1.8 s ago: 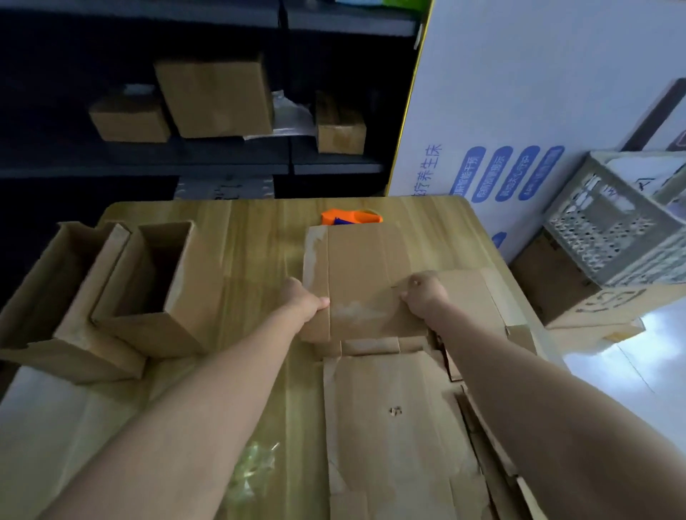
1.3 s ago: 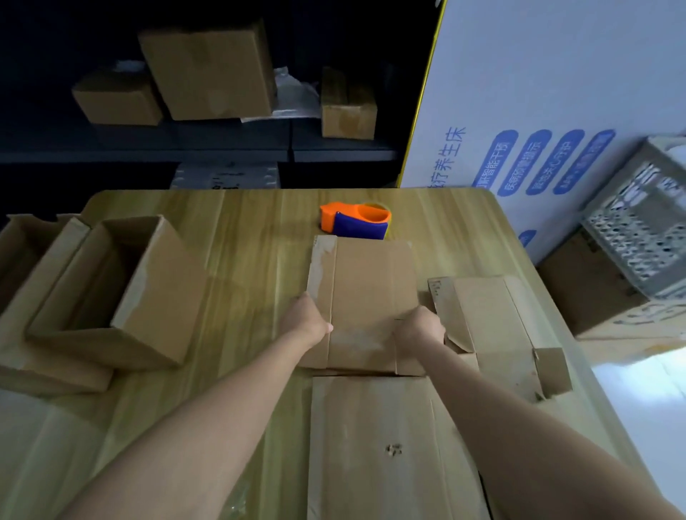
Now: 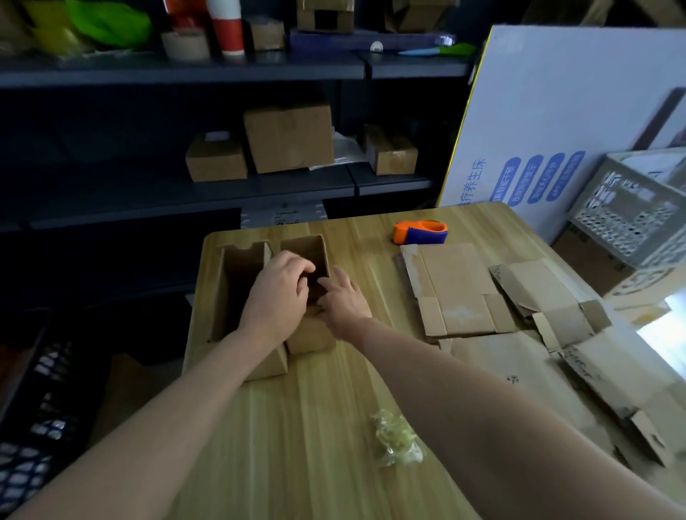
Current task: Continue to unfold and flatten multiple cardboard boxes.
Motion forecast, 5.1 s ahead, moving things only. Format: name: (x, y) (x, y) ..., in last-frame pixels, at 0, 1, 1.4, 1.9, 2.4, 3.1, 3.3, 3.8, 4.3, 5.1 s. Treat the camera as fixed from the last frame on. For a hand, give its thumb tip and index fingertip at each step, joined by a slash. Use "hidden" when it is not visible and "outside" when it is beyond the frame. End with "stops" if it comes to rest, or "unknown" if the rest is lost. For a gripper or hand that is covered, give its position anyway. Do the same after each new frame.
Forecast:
small brown cardboard box: (308, 295) (575, 407) (571, 415) (569, 420) (567, 419) (572, 422) (575, 423) (576, 405) (566, 417) (592, 435)
clear tape strip: hidden hidden hidden hidden hidden (564, 397) (562, 399) (606, 351) (599, 366) (620, 398)
left hand: (302, 273)/(311, 263) (550, 375)/(536, 353) (558, 387)/(541, 368) (551, 384)/(559, 385) (578, 397)/(570, 351) (569, 391)/(561, 385) (571, 390)/(553, 389) (613, 331)/(601, 338) (596, 357)/(588, 366) (643, 396)/(562, 361)
right hand: (316, 310)/(314, 305) (656, 391)/(661, 402) (586, 413)/(598, 349) (593, 415)/(599, 353) (596, 412)/(600, 351) (596, 412)/(600, 351) (597, 411)/(601, 350) (585, 402)/(608, 306) (587, 413)/(609, 341) (661, 475)/(675, 403)

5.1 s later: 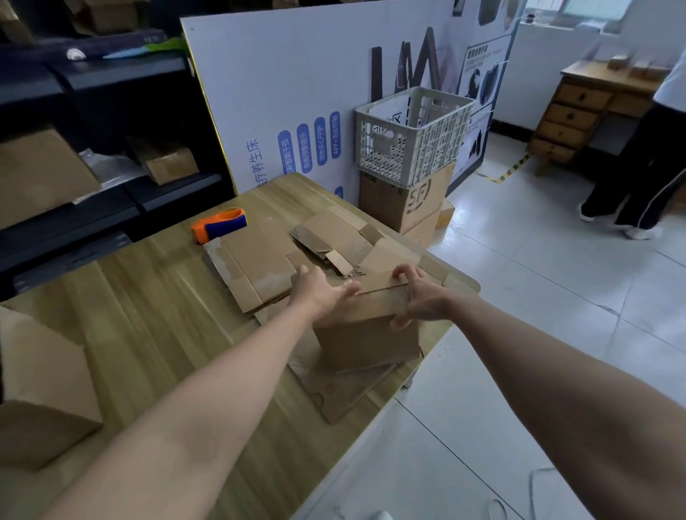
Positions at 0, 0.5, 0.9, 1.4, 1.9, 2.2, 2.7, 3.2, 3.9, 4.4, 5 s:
clear tape strip: (356, 287) (356, 298) (365, 298) (362, 304) (333, 298) (338, 294) (346, 300) (345, 298) (236, 354) (252, 406) hidden
left hand: (359, 279)/(322, 281) (335, 291)/(344, 288) (372, 293)/(324, 286) (360, 301)/(362, 295) (313, 293)/(319, 290) (332, 286)/(327, 296) (346, 302)/(336, 294) (343, 294)/(336, 290) (225, 351)/(228, 345) (247, 400)/(251, 394) (234, 369)/(251, 345)
right hand: (389, 324)/(388, 274) (386, 334)/(383, 275) (384, 338)/(381, 278) stops

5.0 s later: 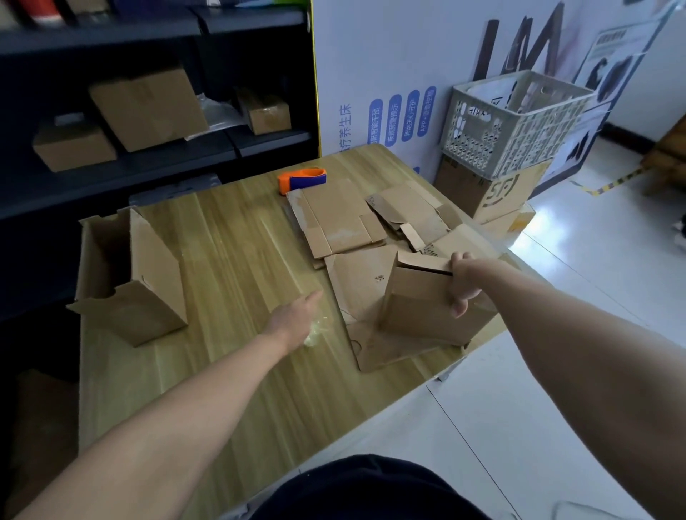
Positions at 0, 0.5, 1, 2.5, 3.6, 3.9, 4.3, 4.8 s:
small brown cardboard box: (433, 299) (450, 301) (447, 270) (309, 229) (323, 201) (335, 181) (337, 214) (336, 218)
left hand: (303, 305)/(319, 289) (413, 256)/(405, 264) (429, 260)/(401, 255) (244, 192)/(272, 222) (287, 224)/(274, 230) (307, 208)/(296, 215) (322, 229)/(304, 234) (319, 233)/(305, 233)
right hand: (446, 315)/(453, 259) (463, 259)/(483, 251) (462, 223)/(493, 228) (381, 223)/(367, 194) (360, 184)/(361, 187) (365, 174)/(375, 164) (366, 209)/(367, 208) (358, 226)/(363, 217)

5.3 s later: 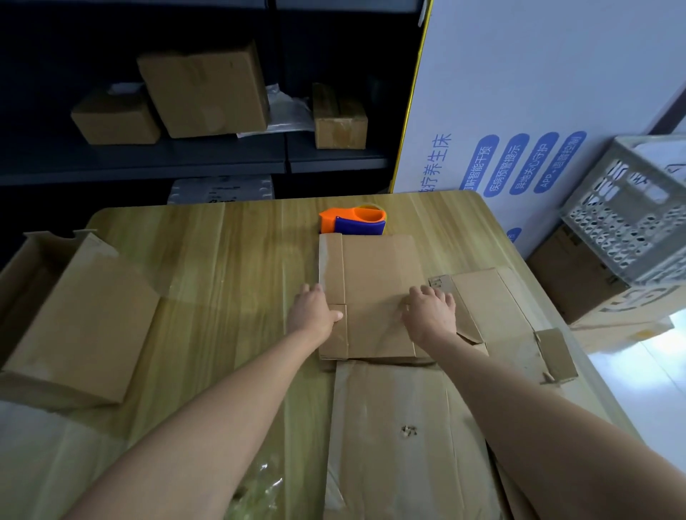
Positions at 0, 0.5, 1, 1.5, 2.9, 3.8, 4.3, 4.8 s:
small brown cardboard box: (372, 297) (352, 288) stops
tall notched cardboard box: (70, 319) (70, 319) (86, 312) (185, 242) (424, 438) (421, 443) (422, 442) (435, 386)
clear tape strip: hidden hidden hidden hidden (403, 432) (404, 428) (400, 418) (380, 418)
left hand: (338, 310)/(317, 288) (134, 281)/(143, 241) outside outside (380, 464)/(387, 395) (380, 429)/(368, 414) outside/(386, 359) (378, 347)/(365, 340)
right hand: (404, 307)/(411, 294) (170, 305)/(189, 264) (20, 377)/(37, 350) (114, 259)/(136, 254) (400, 476)/(464, 376) (402, 476)/(464, 375) (402, 477)/(467, 374) (518, 455)/(611, 407)

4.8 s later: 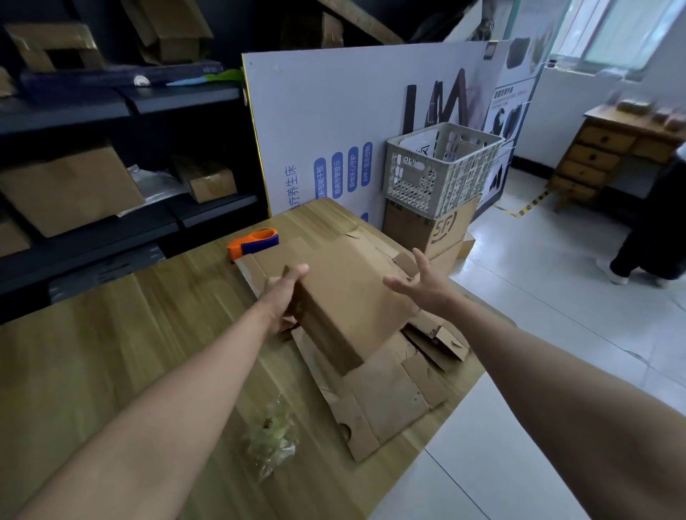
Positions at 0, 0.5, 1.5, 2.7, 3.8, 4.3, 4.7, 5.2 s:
tall notched cardboard box: (352, 300) (364, 304) (348, 313) stops
clear tape strip: (328, 310) (318, 315) (332, 288) (327, 293) (329, 295) (332, 295) (322, 296) (301, 297)
left hand: (310, 266)/(302, 282) (303, 276)/(306, 310) (317, 287)/(311, 283) (303, 291)/(300, 295) (297, 289)/(310, 290) (317, 291)/(325, 293) (321, 298)/(305, 292) (299, 275)/(288, 286)
right hand: (382, 276)/(411, 250) (382, 251)/(389, 269) (348, 294)/(356, 268) (345, 299)/(358, 271) (346, 301)/(358, 270) (348, 301)/(358, 269) (347, 300)/(358, 271) (348, 302)/(344, 257)

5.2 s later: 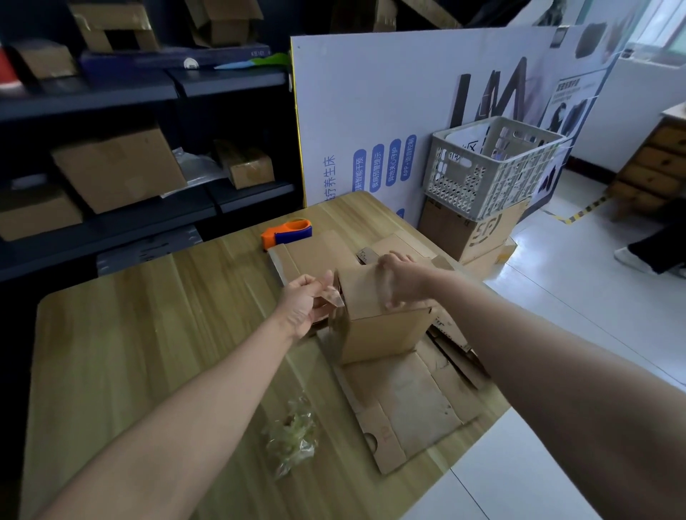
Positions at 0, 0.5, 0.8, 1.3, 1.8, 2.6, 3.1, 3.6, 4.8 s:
tall notched cardboard box: (382, 317) (396, 331) (414, 325) (438, 325) (437, 312) (402, 337) (399, 336) (399, 337) (392, 343)
clear tape strip: (333, 298) (362, 293) (381, 316) (399, 308) (391, 296) (363, 295) (345, 295) (304, 334) (295, 436)
left hand: (333, 275)/(320, 286) (368, 260)/(353, 271) (374, 299)/(356, 304) (413, 310)/(390, 298) (383, 291)/(386, 288) (345, 298)/(354, 302) (329, 296)/(333, 296) (294, 350)/(296, 342) (291, 422)/(277, 406)
right hand: (382, 307)/(381, 259) (387, 325)/(372, 253) (419, 318)/(413, 248) (428, 325)/(424, 260) (437, 330)/(429, 256) (390, 338)/(403, 282) (390, 341)/(403, 286) (389, 344)/(402, 289) (384, 357)/(401, 294)

